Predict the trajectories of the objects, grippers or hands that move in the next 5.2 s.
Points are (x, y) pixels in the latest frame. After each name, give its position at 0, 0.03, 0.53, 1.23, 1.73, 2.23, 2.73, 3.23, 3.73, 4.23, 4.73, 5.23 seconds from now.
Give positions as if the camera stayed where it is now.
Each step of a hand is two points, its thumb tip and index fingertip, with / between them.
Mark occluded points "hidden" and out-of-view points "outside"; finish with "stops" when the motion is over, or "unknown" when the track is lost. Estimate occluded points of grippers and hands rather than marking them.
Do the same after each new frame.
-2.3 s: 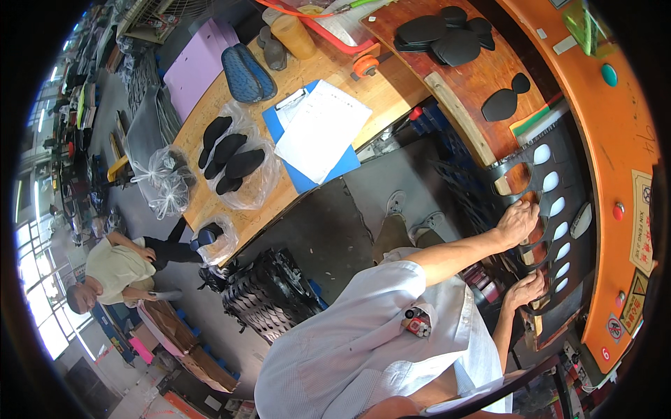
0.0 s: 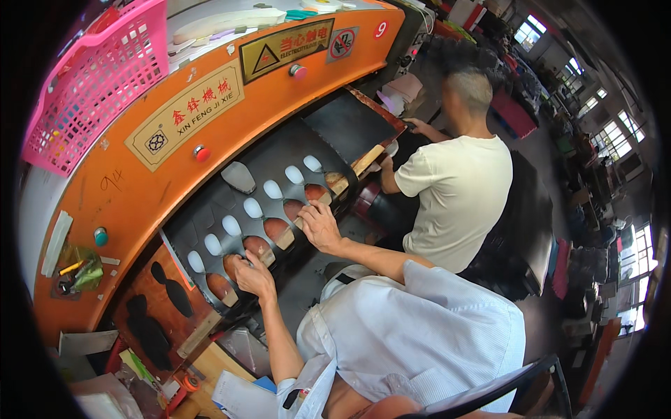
grey sole-shaped cutting die: (238, 176) (238, 176) (238, 176) (238, 194) (263, 172) (259, 188) (255, 161) (255, 161) (255, 161) (255, 161) (261, 177) (270, 176)
black sheet with sole-shaped cutouts: (257, 204) (256, 204) (248, 214) (255, 215) (261, 220) (258, 218) (249, 212) (237, 182) (231, 193) (247, 209) (250, 211) (252, 212)
sliding wooden press table with white board: (257, 217) (256, 216) (245, 224) (246, 216) (246, 216) (246, 216) (249, 215) (241, 185) (229, 206) (240, 224) (243, 202) (243, 202)
left hand: (248, 251)/(241, 257) (248, 252)/(241, 258) (251, 256)/(243, 261) (244, 259)/(233, 257) (255, 221)/(239, 212) (261, 272)/(253, 264) (261, 257)/(258, 255) (234, 213)/(235, 219) (241, 215)/(242, 223) (260, 241)/(250, 236) (263, 203)/(241, 195) (261, 224)/(245, 215)
right hand: (305, 222)/(301, 212) (305, 222)/(301, 213) (299, 193)/(299, 183) (252, 217)/(249, 187) (275, 190)/(273, 172) (273, 204)/(269, 181) (282, 140)/(285, 133) (297, 134)/(300, 134) (291, 186)/(290, 175) (300, 190)/(300, 178) (275, 186)/(276, 175) (286, 190)/(282, 168)

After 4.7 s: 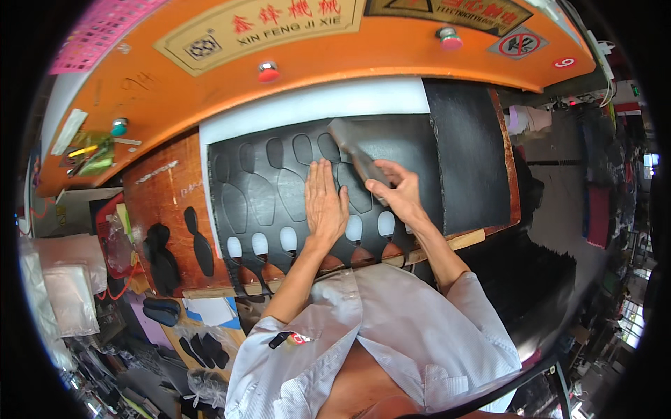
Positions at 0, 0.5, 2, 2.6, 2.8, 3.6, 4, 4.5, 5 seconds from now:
grey sole-shaped cutting die: (360, 159) (370, 164) hidden (383, 137) (374, 151) (403, 176) (403, 163) (420, 146) (420, 146)
black sheet with sole-shaped cutouts: (323, 189) (324, 194) (331, 143) (312, 173) (322, 180) (321, 202) (319, 190) (327, 176) (329, 138)
sliding wooden press table with white board: (320, 183) (320, 183) (339, 163) (322, 198) (339, 199) (344, 200) (344, 200) (355, 217) (391, 187)
left hand: (342, 189)/(325, 163) (324, 214)/(314, 194) (294, 162)/(284, 164) (300, 214)/(293, 211) (297, 237)/(297, 245) (303, 267)/(305, 279) (307, 258)/(304, 261) (307, 212)/(300, 217) (296, 157)/(291, 168)
right hand: (367, 188)/(377, 167) (375, 194)/(388, 169) (439, 155)/(442, 150) (406, 176)/(428, 159) (372, 177)/(394, 153) (404, 199)/(424, 181) (402, 188)/(422, 171) (469, 153)/(471, 150) (427, 161)/(427, 156)

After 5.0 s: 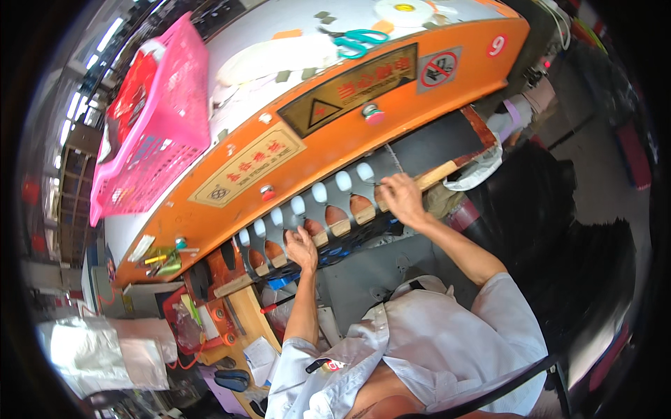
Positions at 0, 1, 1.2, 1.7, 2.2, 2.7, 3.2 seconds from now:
grey sole-shaped cutting die: (379, 180) (379, 180) (386, 198) (396, 232) (463, 216) (461, 206) (461, 206)
black sheet with sole-shaped cutouts: (312, 204) (345, 229) (343, 236) (362, 263) (362, 270) (352, 274) (343, 262)
sliding wooden press table with white board: (325, 207) (378, 252) (405, 263) stops
left hand: (300, 226)/(301, 237) (314, 278)/(308, 271) (347, 256)/(332, 240) (398, 246)/(376, 228) (394, 248)/(379, 232) (330, 329)/(318, 328) (315, 326)/(315, 329)
right hand: (383, 187)/(384, 184) (399, 243)/(403, 234) (400, 226)/(411, 205) (404, 251)/(413, 225) (466, 237)/(480, 220) (449, 263)/(454, 255) (433, 237)/(443, 242)

